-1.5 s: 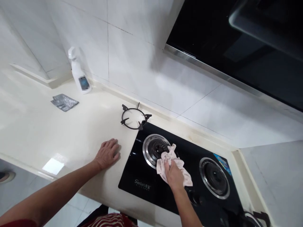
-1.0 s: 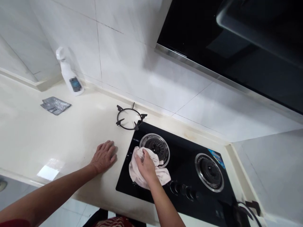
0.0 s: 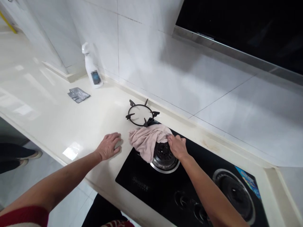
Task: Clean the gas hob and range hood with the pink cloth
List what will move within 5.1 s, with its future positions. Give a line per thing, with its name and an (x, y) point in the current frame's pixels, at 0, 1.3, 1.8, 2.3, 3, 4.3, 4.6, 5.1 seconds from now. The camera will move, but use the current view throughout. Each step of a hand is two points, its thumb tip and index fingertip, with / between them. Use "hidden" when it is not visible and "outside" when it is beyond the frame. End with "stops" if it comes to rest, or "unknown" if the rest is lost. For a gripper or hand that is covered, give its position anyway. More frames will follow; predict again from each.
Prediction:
pink cloth: (149, 139) hidden (169, 131) (171, 131) (171, 181) (158, 183) (161, 193) (159, 184)

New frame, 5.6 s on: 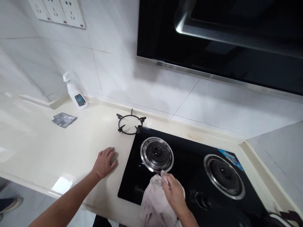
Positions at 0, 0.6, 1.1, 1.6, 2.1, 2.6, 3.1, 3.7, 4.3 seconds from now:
pink cloth: (159, 203) (172, 165) (152, 182) (137, 172) (163, 184) (174, 169) (177, 159) (180, 151) (166, 140)
right hand: (165, 178)/(163, 180) (170, 160)/(174, 155) (149, 180)/(152, 171) (134, 175)/(137, 163) (171, 187)/(166, 170) (175, 166)/(170, 157) (177, 156)/(173, 149) (160, 140)/(159, 142) (145, 142)/(145, 143)

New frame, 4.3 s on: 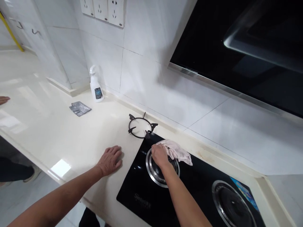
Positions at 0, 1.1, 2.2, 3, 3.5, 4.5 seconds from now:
pink cloth: (175, 151) (148, 157) (172, 188) (199, 193) (187, 171) (199, 197)
left hand: (119, 160)/(122, 154) (118, 160)/(121, 154) (119, 159)/(121, 154) (120, 159)/(122, 153) (119, 160)/(122, 154) (134, 167)/(138, 160)
right hand: (153, 148)/(152, 149) (147, 143)/(153, 142) (179, 187)/(172, 176) (178, 160)/(174, 160) (158, 145)/(156, 150) (175, 173)/(173, 169)

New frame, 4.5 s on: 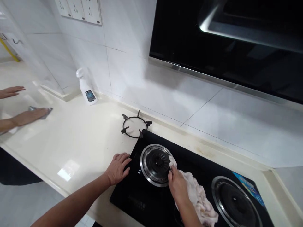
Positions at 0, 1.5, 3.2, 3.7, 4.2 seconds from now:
pink cloth: (196, 195) (145, 178) (135, 180) stops
left hand: (129, 168)/(132, 160) (138, 183)/(142, 173) (122, 186)/(127, 167) (122, 182)/(127, 165) (123, 177)/(125, 171)
right hand: (171, 172)/(170, 167) (146, 184)/(153, 174) (157, 203)/(158, 202) unknown

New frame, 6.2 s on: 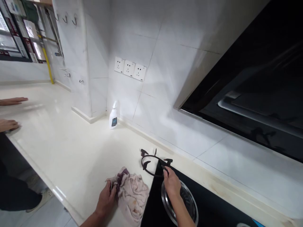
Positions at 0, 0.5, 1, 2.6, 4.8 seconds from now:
pink cloth: (131, 194) (124, 176) (129, 177) (132, 184) (120, 182)
black ring-shaped pan support: (154, 165) (152, 177) (149, 180) (145, 188) (152, 197)
left hand: (117, 183)/(115, 187) (111, 166)/(120, 164) (134, 169)/(134, 165) (125, 167)/(125, 174) (109, 174)/(111, 172)
right hand: (166, 170)/(165, 167) (162, 180)/(160, 177) (157, 184)/(155, 180) (156, 196)/(154, 191) (169, 205)/(165, 200)

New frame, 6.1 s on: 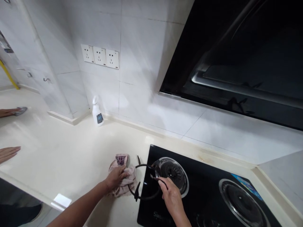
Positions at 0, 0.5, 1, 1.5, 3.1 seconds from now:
pink cloth: (122, 175) (122, 176) (120, 179) (122, 178) (131, 175)
black ring-shaped pan support: (145, 182) (146, 183) (152, 188) (154, 189) (151, 191)
left hand: (128, 173)/(125, 175) (129, 169)/(123, 175) (116, 171)/(116, 174) (126, 179)/(125, 182) (142, 164)/(140, 162)
right hand: (161, 180)/(157, 179) (164, 182)/(159, 181) (169, 193)/(165, 189) (169, 194)/(165, 190) (164, 203)/(158, 198)

